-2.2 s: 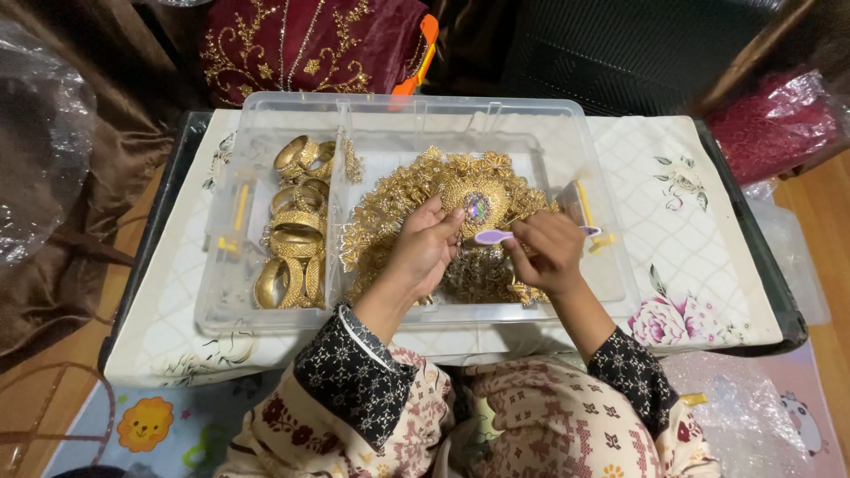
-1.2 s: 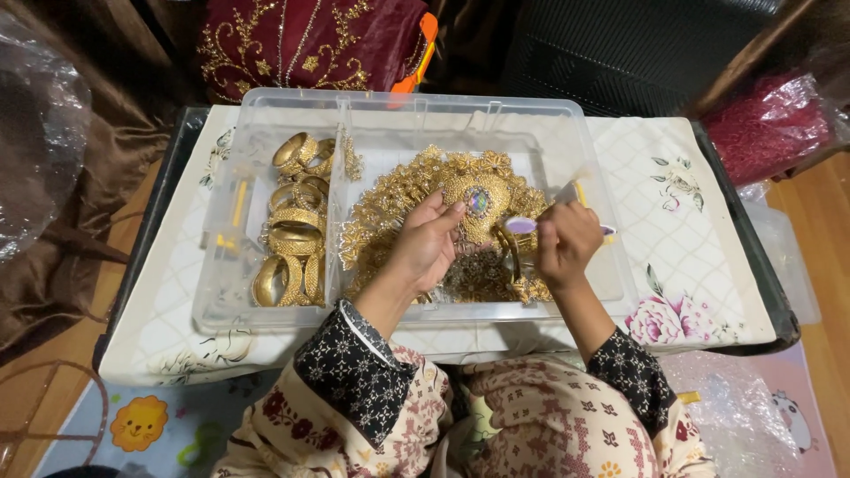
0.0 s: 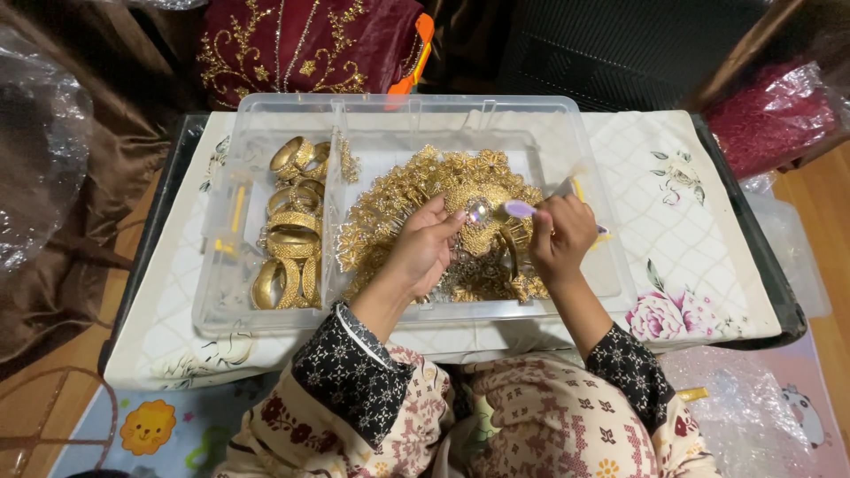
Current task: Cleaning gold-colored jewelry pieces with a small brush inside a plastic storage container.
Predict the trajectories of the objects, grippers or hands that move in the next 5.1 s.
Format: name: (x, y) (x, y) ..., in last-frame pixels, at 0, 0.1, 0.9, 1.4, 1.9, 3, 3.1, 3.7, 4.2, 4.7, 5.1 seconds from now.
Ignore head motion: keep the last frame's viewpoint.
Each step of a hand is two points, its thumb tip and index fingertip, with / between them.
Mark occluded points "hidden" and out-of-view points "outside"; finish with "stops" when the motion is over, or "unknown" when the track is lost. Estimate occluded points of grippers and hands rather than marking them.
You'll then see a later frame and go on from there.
purple and white toothbrush: (554, 219) (542, 226) (542, 222) (540, 223) (537, 230) (539, 228) (544, 226) (548, 224) (545, 227) (541, 231) (533, 238)
right hand: (542, 214)/(534, 220) (521, 231)/(522, 231) (524, 224)/(519, 228) (520, 224)/(518, 232) (507, 237)/(514, 240) (504, 242)/(514, 229) (509, 234)/(518, 223) (515, 232)/(525, 222) (510, 236)/(520, 226) (498, 241)/(515, 228) (491, 256)/(506, 240)

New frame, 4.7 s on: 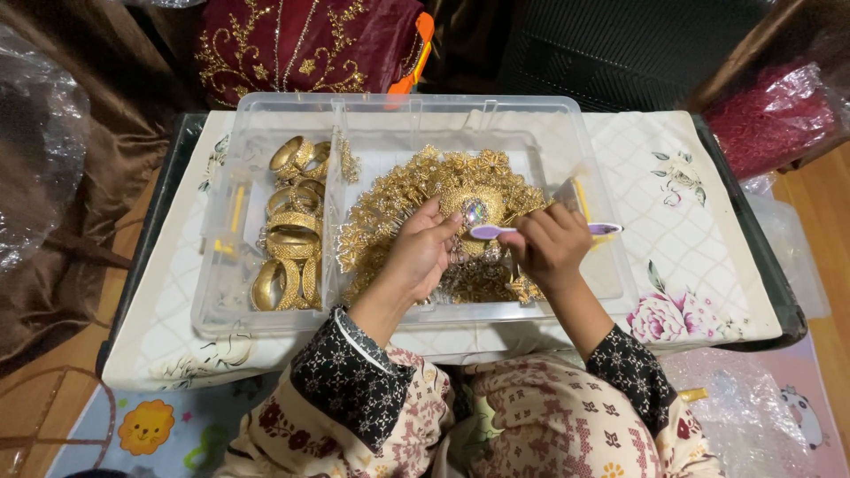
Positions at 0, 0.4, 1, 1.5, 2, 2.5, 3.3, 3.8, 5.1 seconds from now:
gold ornament with oval gemstone: (475, 212) (475, 214) (477, 215) (476, 218) (487, 225) (488, 226) (481, 222) (483, 225) (486, 228)
purple and white toothbrush: (545, 231) (537, 237) (541, 239) (558, 219) (565, 213) (568, 213) (557, 219) (552, 220) (564, 224)
left hand: (466, 218)/(448, 189) (461, 217)/(444, 191) (461, 215)/(447, 191) (463, 216)/(449, 191) (472, 228)/(465, 192) (471, 229)/(466, 191) (464, 228)/(462, 192) (468, 230)/(467, 196) (477, 230)/(476, 193)
right hand: (502, 241)/(519, 228) (494, 256)/(509, 240) (496, 262)/(511, 243) (530, 215)/(537, 215) (553, 210)/(546, 212) (558, 206)/(545, 217) (536, 207)/(536, 214) (521, 209)/(530, 215) (549, 222)/(547, 223)

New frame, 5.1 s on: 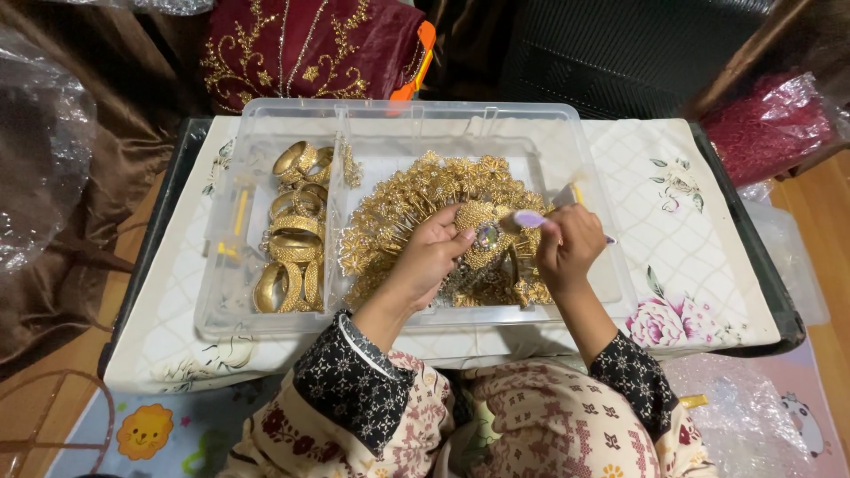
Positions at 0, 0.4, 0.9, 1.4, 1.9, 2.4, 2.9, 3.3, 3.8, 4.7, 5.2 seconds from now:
gold ornament with oval gemstone: (485, 232) (484, 231) (477, 228) (479, 225) (475, 222) stops
purple and white toothbrush: (562, 228) (553, 230) (559, 224) (553, 230) (556, 227) (543, 236) (555, 227) (552, 231) (538, 236) stops
left hand: (475, 234)/(474, 198) (471, 233)/(473, 196) (461, 228)/(455, 197) (464, 226)/(455, 194) (462, 221)/(447, 195) stops
right hand: (547, 226)/(545, 227) (531, 235)/(534, 232) (538, 219)/(540, 220) (530, 238)/(534, 231) (532, 229)/(536, 223) (512, 249)/(523, 239) (532, 229)/(535, 224) (531, 235)/(534, 229) (508, 249)/(518, 239) stops

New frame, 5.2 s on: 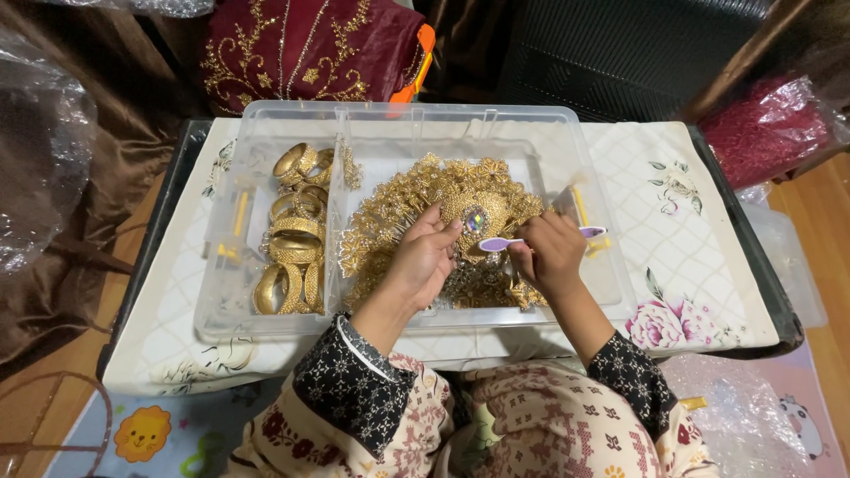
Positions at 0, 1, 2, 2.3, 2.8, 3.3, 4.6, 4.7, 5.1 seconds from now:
purple and white toothbrush: (541, 239) (537, 242) (543, 233) (540, 239) (540, 235) (539, 237) (554, 226) (546, 230) (546, 231)
right hand: (513, 249)/(518, 240) (505, 255)/(515, 242) (516, 241)/(520, 236) (512, 252)/(517, 242) (511, 245)/(516, 239) (515, 247)/(521, 239) (540, 226)/(534, 225) (522, 234)/(526, 232) (521, 236)/(525, 232)

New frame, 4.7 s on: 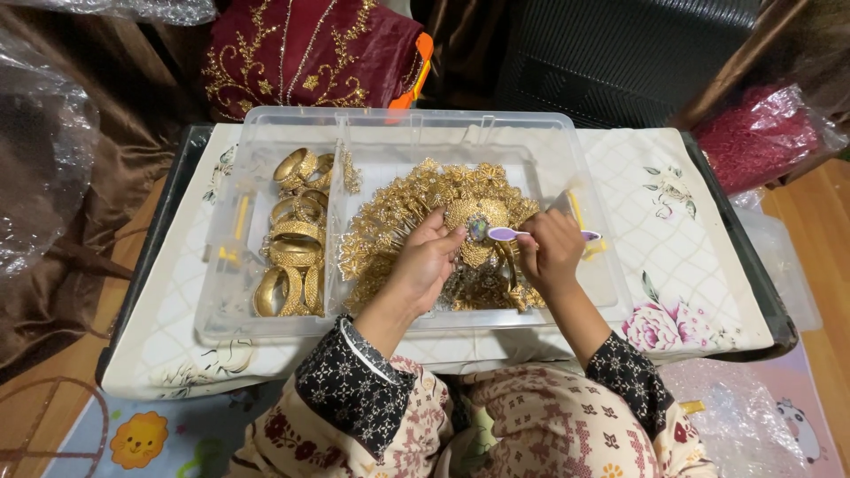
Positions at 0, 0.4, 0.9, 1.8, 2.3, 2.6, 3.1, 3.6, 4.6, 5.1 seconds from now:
gold ornament with oval gemstone: (477, 228) (478, 231) (480, 235) (480, 260) (480, 263) (481, 260) (478, 243) (483, 240) (480, 228) (479, 232)
purple and white toothbrush: (543, 235) (544, 236) (548, 228) (538, 238) (544, 235) (546, 233) (534, 238) (537, 239) (530, 247) (539, 236)
left hand: (466, 228)/(447, 201) (468, 231)/(448, 205) (473, 230)/(470, 220) (467, 231)/(479, 229) (465, 231)/(482, 235) (462, 229)/(478, 233) (456, 225)/(467, 226) (460, 218)/(469, 217) (453, 208)/(466, 208) (448, 213)/(458, 213)
right hand: (519, 239)/(523, 237) (519, 241)/(522, 237) (525, 222)/(530, 226) (508, 239)/(522, 240) (515, 235)/(522, 232) (516, 230)/(527, 231) (495, 240)/(510, 236) (503, 244)/(513, 238) (499, 256)/(510, 247) (511, 238)/(518, 237)

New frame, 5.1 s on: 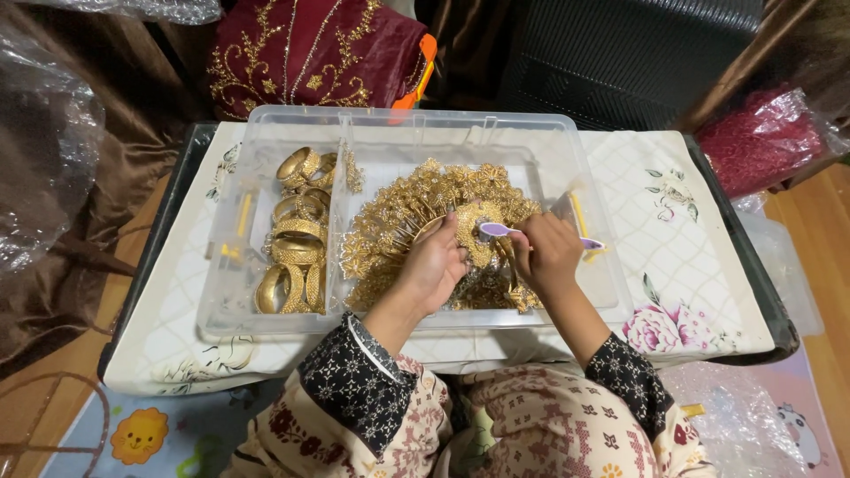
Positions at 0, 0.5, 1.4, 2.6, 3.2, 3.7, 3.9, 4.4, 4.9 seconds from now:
purple and white toothbrush: (539, 236) (528, 241) (522, 245) (536, 242) (530, 247) (545, 236) (529, 248) stops
left hand: (449, 213)/(459, 212) (449, 205)/(466, 204) (443, 208)/(457, 209) (437, 200)/(454, 209) (439, 202)/(453, 210) (438, 208)/(452, 218) (439, 207)/(447, 216) (442, 199)/(453, 203) (452, 208)/(465, 204)
right hand: (511, 238)/(519, 237) (496, 244)/(509, 245) (488, 250)/(500, 255) (518, 239)/(517, 251) (498, 253)/(512, 262) (532, 225)/(528, 244) (499, 250)/(512, 260) (502, 243)/(510, 247) (507, 242)/(514, 244)

